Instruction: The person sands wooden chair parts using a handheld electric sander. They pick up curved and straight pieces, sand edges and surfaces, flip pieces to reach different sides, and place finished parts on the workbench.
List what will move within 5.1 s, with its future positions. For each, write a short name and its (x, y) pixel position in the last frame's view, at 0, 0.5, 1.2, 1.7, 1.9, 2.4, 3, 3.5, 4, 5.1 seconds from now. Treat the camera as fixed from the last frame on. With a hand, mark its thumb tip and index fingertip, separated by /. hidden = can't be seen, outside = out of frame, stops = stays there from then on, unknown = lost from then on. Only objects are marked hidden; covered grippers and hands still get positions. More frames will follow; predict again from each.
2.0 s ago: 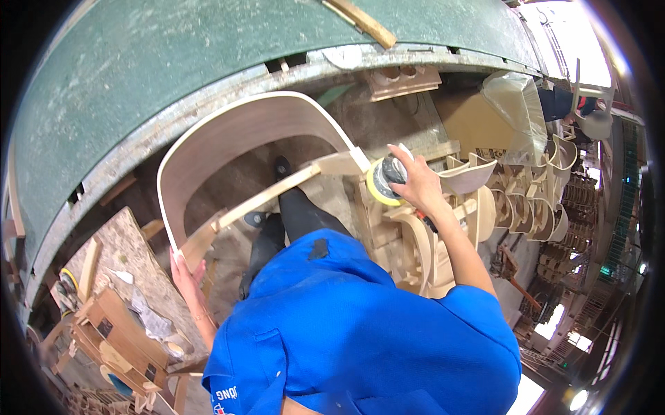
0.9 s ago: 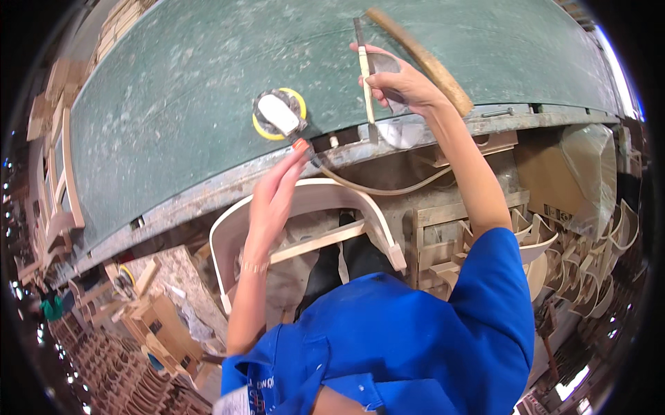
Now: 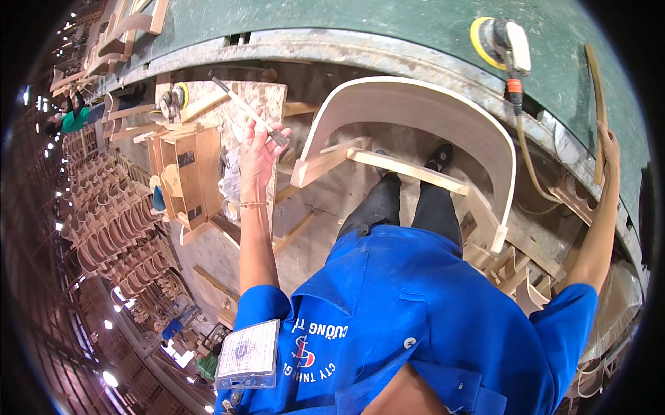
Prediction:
chisel with tape-wrapped handle: (247, 109) (295, 112) (307, 113) (311, 117) (307, 113) (309, 117) (310, 118) (253, 116) (402, 134) (522, 178)
long brown wooden stick: (600, 112) (535, 231) (426, 214) (432, 199) (429, 169) (393, 117) (413, 116) (419, 145) (535, 242) (561, 279)
small gray piece of sandpaper: (579, 181) (545, 265) hidden hidden hidden hidden hidden hidden hidden hidden
left hand: (264, 126)/(260, 110) (299, 139)/(306, 125) (305, 141)/(315, 131) (306, 146)/(316, 133) (305, 143)/(314, 132) (306, 144)/(314, 134) (306, 150)/(315, 141) (267, 143)/(272, 128) (408, 175)/(414, 158) (511, 207)/(517, 197)
right hand: (596, 119)/(600, 126) (573, 198)/(577, 137) (425, 223)/(432, 194) (409, 211)/(439, 168) (405, 206)/(433, 157) (353, 151)/(346, 100) (357, 152)/(361, 90) (364, 191)/(394, 130) (515, 263)/(549, 238) (548, 307)/(572, 287)

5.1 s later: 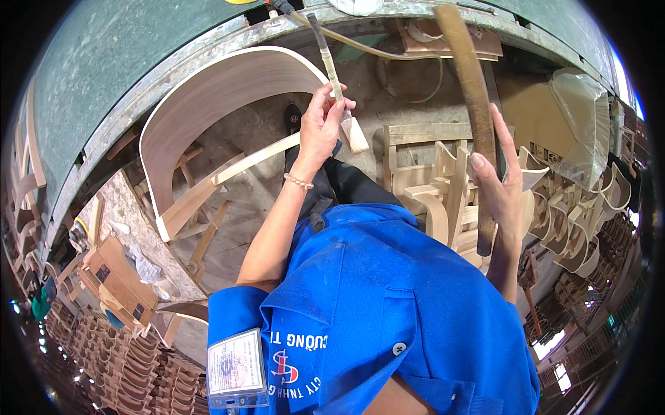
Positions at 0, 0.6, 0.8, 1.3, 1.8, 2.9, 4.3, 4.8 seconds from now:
wooden chair back frame with curved backrest: (229, 85) (229, 85) (229, 85) (229, 85) (229, 85) (229, 85) (235, 76) (240, 74)
orbital sander with yellow pad: (243, 2) (243, 2) (243, 2) (243, 2) (243, 2) outside (162, 187) (160, 184)
chisel with tape-wrapped handle: (329, 66) (340, 70) (342, 71) (345, 79) (207, 145) (134, 219) stops
long brown wooden stick: (479, 119) (562, 92) (463, 58) (415, 59) (327, 112) (131, 44) stops
small gray piece of sandpaper: hidden hidden (511, 99) (493, 122) (369, 144) hidden hidden hidden
left hand: (343, 101)/(343, 86) (346, 108)/(348, 95) (347, 107)/(349, 94) (351, 109)/(352, 95) (227, 152)/(222, 138) (147, 225)/(141, 222) (182, 213)/(173, 207) (185, 213)/(174, 207)
right hand: (475, 156)/(490, 110) (558, 66)/(545, 30) (468, 100)/(457, 30) (461, 127)/(447, 61) (359, 153)/(357, 106) outside (162, 196)/(133, 202) (161, 192)/(129, 199)

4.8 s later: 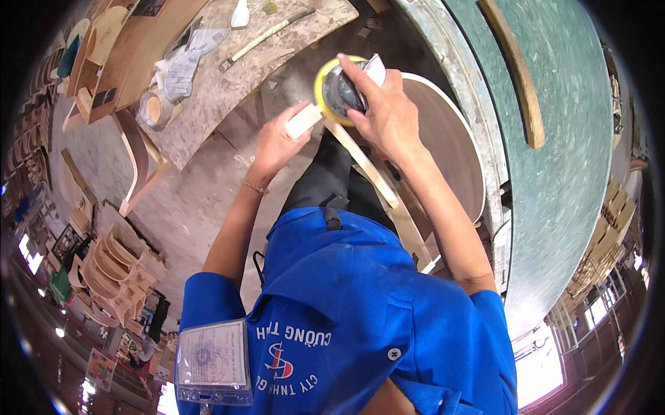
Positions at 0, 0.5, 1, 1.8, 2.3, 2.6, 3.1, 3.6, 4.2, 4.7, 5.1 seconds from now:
wooden chair back frame with curved backrest: (447, 140) (443, 133) (439, 134) (431, 134) (431, 135) (430, 134) (432, 135) (430, 145) (437, 145) (433, 137) (409, 157)
orbital sander with yellow pad: (347, 89) (357, 89) (366, 81) (334, 142) (289, 132) (280, 131) (274, 124) (402, 183) (508, 241) (533, 223) (533, 223)
left hand: (310, 128)/(306, 102) (311, 128)/(306, 102) (307, 128)/(302, 103) (302, 125)/(302, 106) (292, 132)/(289, 111) (289, 131)/(286, 110) (295, 139)/(289, 115) (273, 104)/(268, 89) (305, 89)/(298, 90) (339, 84)/(325, 76) (328, 108)/(318, 109)
right hand: (355, 114)/(343, 63) (354, 116)/(346, 66) (352, 102)/(347, 54) (330, 183)/(305, 140) (277, 174)/(258, 133) (270, 170)/(245, 131) (261, 153)/(234, 122) (382, 208)/(411, 168) (519, 253)/(536, 258) (451, 239)/(461, 236) (413, 232)/(419, 220)

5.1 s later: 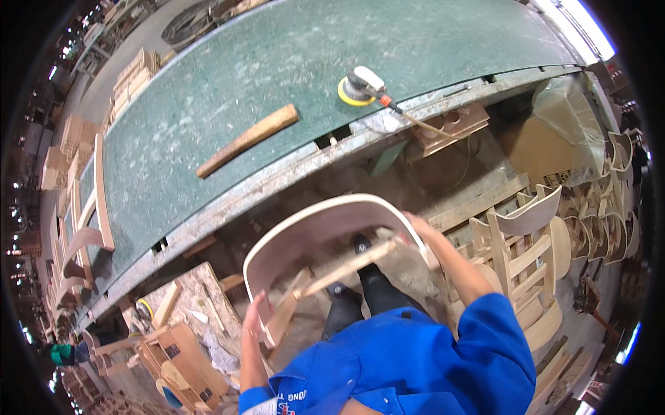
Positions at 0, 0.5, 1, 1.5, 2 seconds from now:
wooden chair back frame with curved backrest: (324, 225) (525, 214) outside outside (412, 7)
small gray piece of sandpaper: hidden hidden hidden (533, 69) (434, 80)
left hand: (264, 291)/(268, 295) (286, 319)/(317, 292) (177, 262)/(238, 113) outside (331, 73)/(325, 69)
right hand: (397, 222)/(391, 212) (590, 362)/(589, 341) (616, 280)/(616, 260) (539, 55)/(537, 53) (434, 82)/(429, 78)

